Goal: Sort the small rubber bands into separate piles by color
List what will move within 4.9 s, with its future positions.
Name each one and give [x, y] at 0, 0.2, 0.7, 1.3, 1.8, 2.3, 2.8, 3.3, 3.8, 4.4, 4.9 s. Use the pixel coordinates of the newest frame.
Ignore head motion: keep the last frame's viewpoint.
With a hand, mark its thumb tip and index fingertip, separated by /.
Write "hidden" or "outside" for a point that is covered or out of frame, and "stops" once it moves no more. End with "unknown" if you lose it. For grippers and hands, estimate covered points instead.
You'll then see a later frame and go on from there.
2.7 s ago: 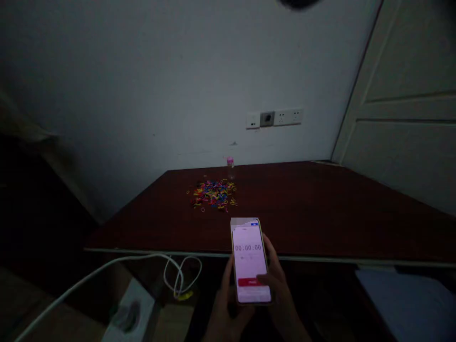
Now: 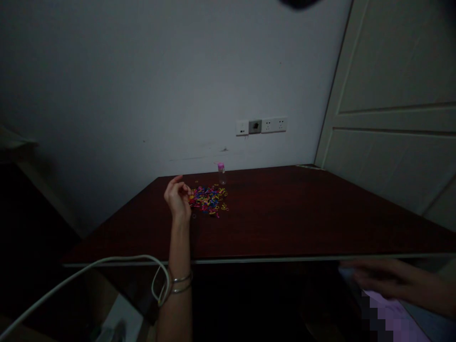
pile of small colorful rubber bands: [209, 199] [209, 199] [209, 199] [206, 203] [207, 202] [209, 201] [214, 200] [208, 200] [208, 200] [209, 198] [221, 190]
left hand: [184, 183]/[183, 175] [186, 165]/[187, 160] [200, 192]/[203, 187] [197, 201]/[202, 196] [205, 194]/[207, 193] [231, 189]/[234, 188] [231, 193]/[235, 190] [194, 208]/[202, 194] [187, 212]/[196, 193] [197, 209]/[201, 207] [224, 189]/[226, 186]
right hand: [370, 256]/[363, 245] [284, 216]/[274, 204] [214, 201]/[208, 190] [210, 204]/[206, 197] [213, 197]/[212, 195] [240, 190]/[239, 189] [243, 192]/[239, 190] [212, 202]/[209, 189] [204, 207]/[202, 194] [209, 207]/[205, 205] [237, 186]/[232, 187]

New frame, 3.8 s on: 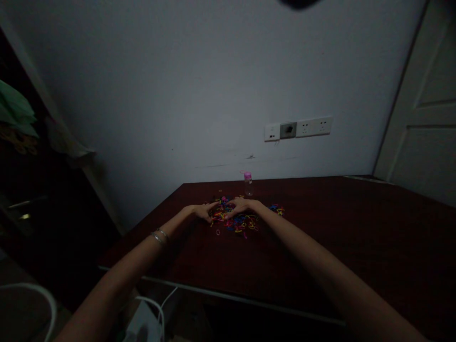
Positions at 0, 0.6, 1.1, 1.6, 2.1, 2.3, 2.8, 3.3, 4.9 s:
pile of small colorful rubber bands: [234, 217] [236, 217] [249, 211] [252, 213] [240, 216] [239, 218] [242, 216] [254, 214] [254, 219]
left hand: [210, 224]/[219, 203] [221, 221]/[225, 219] [251, 202]/[253, 198] [253, 202]/[257, 201] [215, 228]/[223, 219] [204, 233]/[216, 218] [219, 224]/[224, 223] [251, 199]/[254, 196] unknown
right hand: [228, 220]/[226, 204] [233, 220]/[229, 216] [266, 199]/[260, 199] [273, 202]/[264, 198] [244, 236]/[231, 220] [244, 236]/[231, 222] [242, 227]/[237, 225] [271, 198]/[264, 197] [224, 211]/[220, 196]

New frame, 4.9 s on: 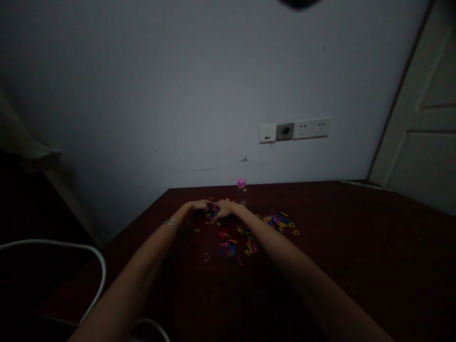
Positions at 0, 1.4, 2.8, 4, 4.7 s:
pile of small colorful rubber bands: [249, 233] [258, 230] [249, 233] [255, 234] [259, 230]
right hand: [216, 224]/[211, 205] [276, 204]/[269, 203] [231, 213]/[224, 211] [227, 247]/[220, 239] [260, 220]/[253, 220]

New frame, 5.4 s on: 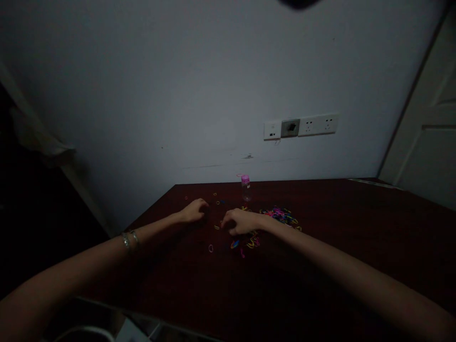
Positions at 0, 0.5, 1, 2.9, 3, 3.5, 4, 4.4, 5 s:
left hand: [202, 214]/[210, 208] [194, 230]/[206, 221] [204, 222]/[208, 223] [189, 201]/[191, 202] [192, 203]/[194, 204] [213, 223]/[216, 223] [237, 226]/[243, 227] [205, 210]/[208, 210] [202, 210]/[206, 204]
right hand: [232, 233]/[222, 229] [212, 255]/[204, 250] [250, 238]/[246, 244] [256, 209]/[250, 213] [257, 209]/[250, 213] [256, 208]/[248, 213] [247, 206]/[238, 209] [220, 201]/[214, 196] [223, 206]/[219, 207]

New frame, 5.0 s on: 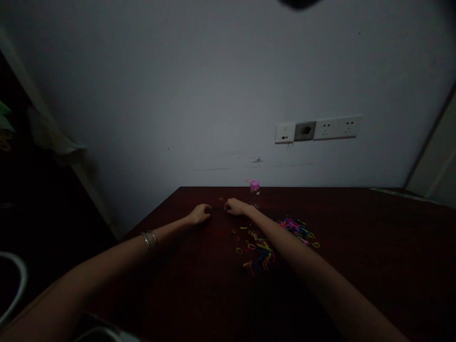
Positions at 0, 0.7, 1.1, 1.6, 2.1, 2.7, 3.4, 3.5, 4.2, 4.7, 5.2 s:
left hand: [208, 216]/[212, 210] [214, 211]/[216, 210] [219, 221]/[220, 222] [240, 246]/[247, 245] [215, 204]/[215, 202] [222, 204]/[222, 199] [219, 199]/[221, 199] [218, 199]/[221, 199] [224, 196]/[217, 196] [227, 201]/[223, 203] [255, 244]/[256, 244]
right hand: [229, 213]/[225, 212] [266, 223]/[261, 230] [252, 220]/[243, 221] [240, 232]/[237, 234] [285, 219]/[278, 226] [312, 217]/[303, 217] [313, 221]/[302, 222] [312, 221]/[301, 222] [306, 218]/[295, 221] [300, 217]/[291, 219] [251, 221]/[246, 219]

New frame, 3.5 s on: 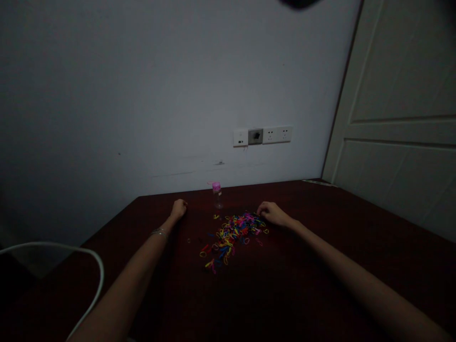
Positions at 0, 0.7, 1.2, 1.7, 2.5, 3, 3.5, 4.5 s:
pile of small colorful rubber bands: [234, 233] [234, 233] [234, 233] [233, 237] [242, 238] [243, 232] [241, 232] [253, 232]
left hand: [184, 206]/[187, 206] [190, 202]/[183, 203] [193, 207]/[189, 209] [218, 244]/[219, 244] [225, 246]/[229, 244] [225, 229]/[228, 226] [200, 248]/[206, 247] [187, 245]/[194, 239]
right hand: [265, 213]/[257, 216] [260, 212]/[252, 215] [255, 211]/[249, 214] [216, 222]/[211, 221] [245, 218]/[240, 219] [258, 235]/[247, 213] [254, 229]/[247, 208] [229, 253]/[226, 252]

